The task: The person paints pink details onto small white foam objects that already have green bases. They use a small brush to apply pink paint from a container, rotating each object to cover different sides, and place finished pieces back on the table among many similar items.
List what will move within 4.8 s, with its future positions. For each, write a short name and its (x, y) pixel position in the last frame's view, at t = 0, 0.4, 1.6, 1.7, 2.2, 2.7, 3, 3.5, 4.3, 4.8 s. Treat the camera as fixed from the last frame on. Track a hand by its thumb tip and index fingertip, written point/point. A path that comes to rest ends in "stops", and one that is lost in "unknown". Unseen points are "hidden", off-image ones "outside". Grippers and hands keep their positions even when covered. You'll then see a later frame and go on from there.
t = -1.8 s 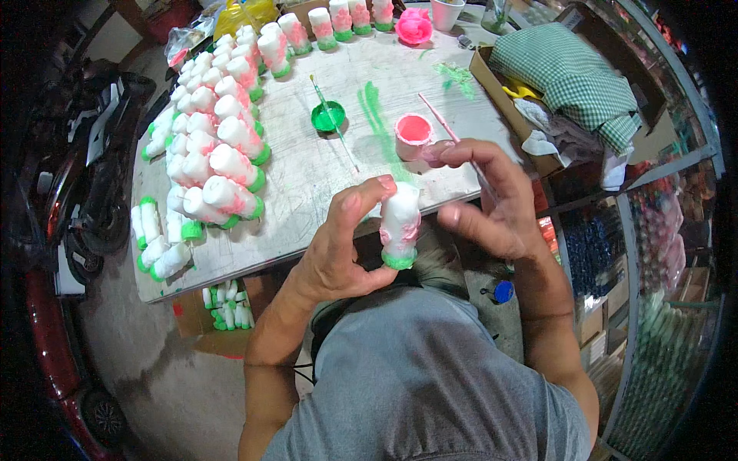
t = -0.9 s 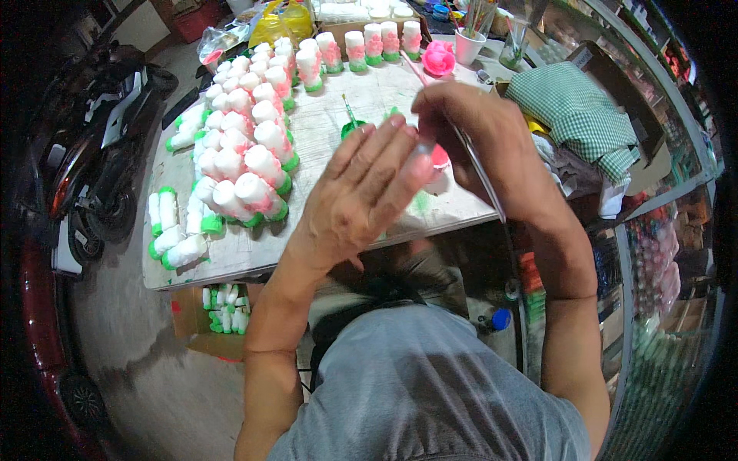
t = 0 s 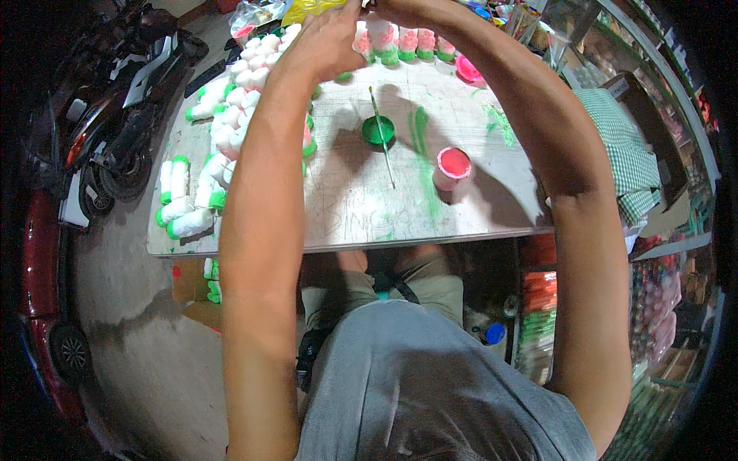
white foam cylinder with green base and pink flowers: (384, 40) (374, 53) (360, 57) stops
white foam cylinder with green base: (166, 182) (166, 182) (166, 182) (166, 182) (166, 182) (166, 182) (157, 184) (208, 204) (415, 268) (405, 232)
pink-tipped paintbrush: hidden hidden hidden hidden (184, 79) (181, 153) (174, 137) (268, 147) (457, 230) (500, 170)
left hand: (357, 59)/outside (341, 36)/(349, 9) (336, 45)/(352, 20) (340, 39)/(357, 16) (156, 143)/(150, 106) (178, 183)/(172, 187) (159, 186)/(160, 179) (230, 228)/(244, 173) (411, 321)/(406, 215) (404, 293)/(398, 190)
right hand: (360, 4)/(364, 2) (372, 19)/(368, 15) (356, 33)/(350, 23) (360, 25)/(357, 17) (184, 112)/(175, 87) (187, 171)/(169, 149) (185, 168)/(165, 143) (277, 255)/(218, 137) (422, 306)/(436, 221) (493, 172)/(499, 160)

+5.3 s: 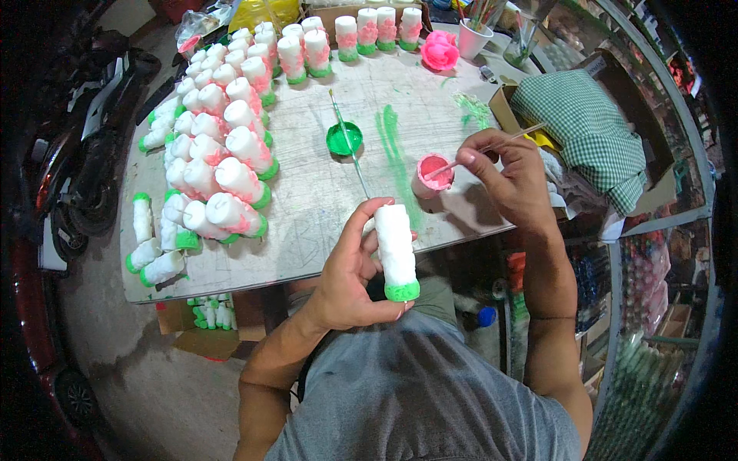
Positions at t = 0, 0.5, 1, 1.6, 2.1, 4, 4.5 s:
white foam cylinder with green base: (397, 251) (405, 247) (411, 245) (400, 254) (401, 259) (399, 261) (398, 265)
pink-tipped paintbrush: (484, 150) (498, 163) (534, 173) (494, 252) (489, 245) (488, 266) (476, 311)
left hand: (409, 306)/(385, 198) (415, 295)/(396, 197) (419, 291)/(401, 196) (408, 299)/(387, 202) (408, 304)/(389, 203) (412, 312)/(385, 207) (412, 305)/(378, 212)
right hand: (460, 158)/(463, 156) (498, 165)/(498, 160) (544, 171)/(535, 164) (478, 257)/(482, 242) (472, 246)/(475, 238) (473, 262)/(482, 254) (436, 307)/(452, 299)

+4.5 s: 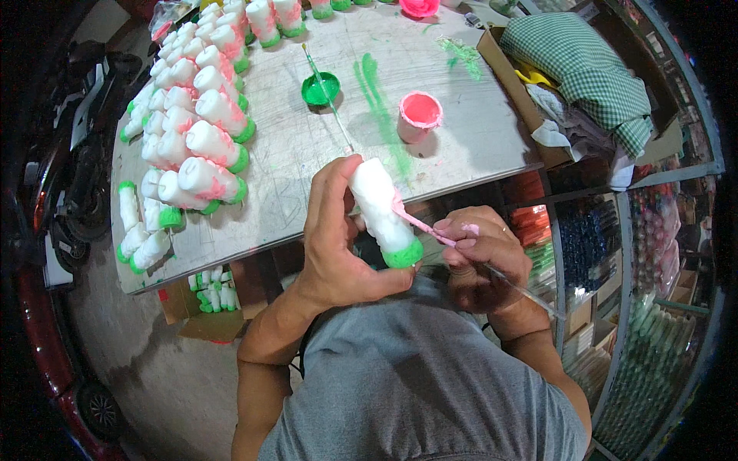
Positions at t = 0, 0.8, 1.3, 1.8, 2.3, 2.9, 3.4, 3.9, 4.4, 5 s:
white foam cylinder with green base: (385, 213) (383, 210) (388, 216) (388, 213) (389, 215) (392, 221) (395, 226) stops
pink-tipped paintbrush: (479, 260) (486, 257) (491, 206) (489, 259) (491, 209) (481, 248) (499, 183) (500, 189) (504, 206) (508, 210)
left hand: (407, 260)/(358, 157) (404, 252)/(357, 156) (404, 257)/(362, 160) (402, 248)/(364, 161) (403, 255)/(366, 161) (405, 268)/(375, 163) (399, 271)/(383, 166) (402, 275)/(385, 169) (406, 277)/(388, 169) (401, 269)/(394, 176)
right hand: (432, 259)/(450, 247) (435, 263)/(455, 246) (470, 211)/(477, 198) (442, 252)/(458, 235) (466, 208)/(475, 197) (439, 236)/(452, 226) (467, 186)/(469, 176) (472, 193)/(474, 183) (476, 207)/(484, 196) (485, 212)/(494, 199)

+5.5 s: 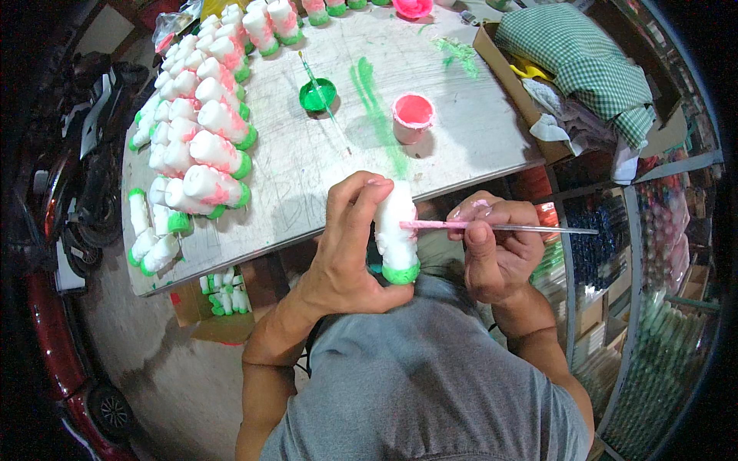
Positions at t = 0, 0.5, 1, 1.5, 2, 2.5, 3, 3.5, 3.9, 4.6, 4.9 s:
pink-tipped paintbrush: (497, 227) (497, 223) (504, 248) (488, 274) (490, 218) (496, 224) (497, 230) (489, 262) (490, 265) (505, 223) (495, 233)
left hand: (401, 273)/(388, 178) (401, 267)/(387, 179) (399, 259)/(380, 180) (399, 254)/(378, 180) (411, 262)/(363, 176) (409, 258)/(362, 173) (409, 264)/(368, 177) (404, 253)/(371, 182) (403, 254)/(373, 182) (406, 271)/(368, 173) (403, 279)/(365, 166)
right hand: (470, 231)/(484, 218) (468, 224)/(479, 213) (458, 238)/(470, 233) (443, 254)/(463, 246) (470, 220)/(479, 209) (462, 223)/(480, 214) (464, 229)/(482, 218) (450, 245)/(463, 236) (439, 247)/(459, 239) (479, 216)/(491, 208) (473, 233)/(487, 223)

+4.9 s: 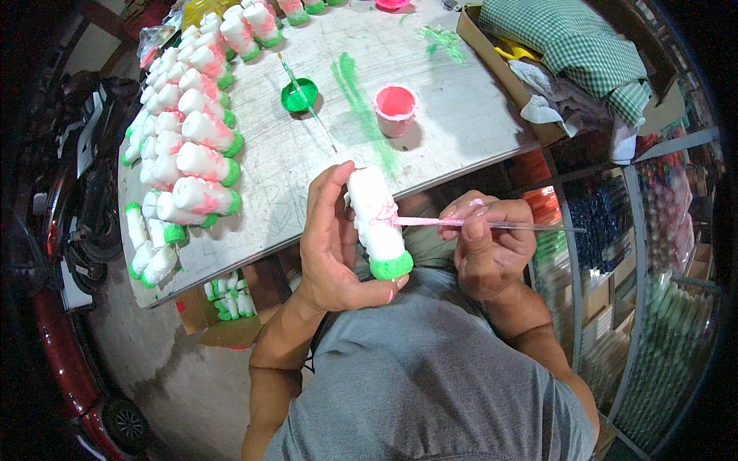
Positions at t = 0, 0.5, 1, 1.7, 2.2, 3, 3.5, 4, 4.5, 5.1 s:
white foam cylinder with green base: (378, 222) (378, 223) (376, 225) (373, 232) (370, 239) (360, 233) (366, 230) (351, 218) stops
pink-tipped paintbrush: (488, 224) (481, 228) (480, 217) (476, 199) (473, 203) (403, 199) (403, 181) (450, 216) (436, 255) (437, 253)
left hand: (396, 276)/(350, 162) (392, 280)/(355, 165) (395, 295)/(352, 160) (378, 304)/(355, 166) (376, 313)/(350, 172) (374, 296)/(328, 168) (387, 273)/(306, 172) (372, 259)/(278, 174) (371, 260)/(282, 171) (372, 257)/(299, 168)
right hand: (465, 225)/(480, 214) (458, 226)/(474, 216) (466, 219)/(474, 207) (467, 204)/(469, 190) (477, 210)/(475, 194) (389, 277)/(365, 184) (399, 278)/(365, 172) (452, 245)/(445, 213) (405, 255)/(411, 244) (403, 248)/(412, 237)

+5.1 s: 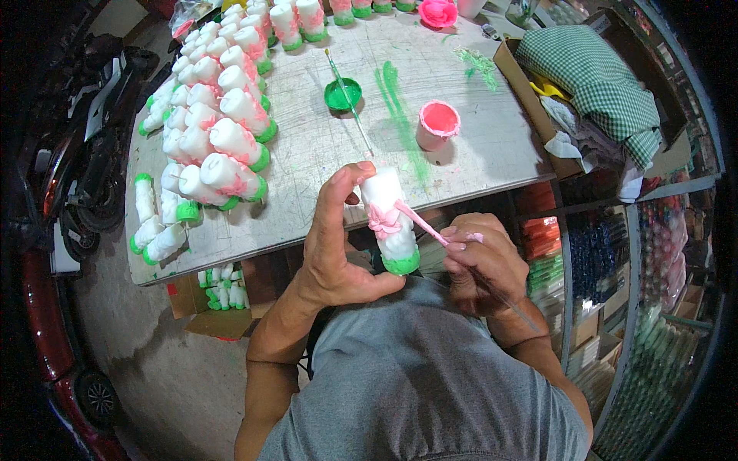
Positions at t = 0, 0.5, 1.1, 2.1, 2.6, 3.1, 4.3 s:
white foam cylinder with green base: (390, 220) (391, 223) (394, 223) (396, 220) (402, 190) (401, 180) (404, 194)
pink-tipped paintbrush: (467, 263) (496, 235) (496, 235) (505, 238) (491, 106) (508, 93) (507, 203)
left hand: (395, 262)/(349, 165) (398, 263)/(344, 159) (400, 260)/(364, 163) (401, 260)/(366, 160) (407, 233)/(370, 133) (408, 224)/(360, 127) (412, 231)/(383, 147)
right hand: (434, 256)/(449, 246) (505, 241)/(499, 229) (479, 239)/(475, 227) (489, 238)/(487, 227) (470, 107)/(480, 104) (491, 93)/(495, 93) (497, 207)/(492, 197)

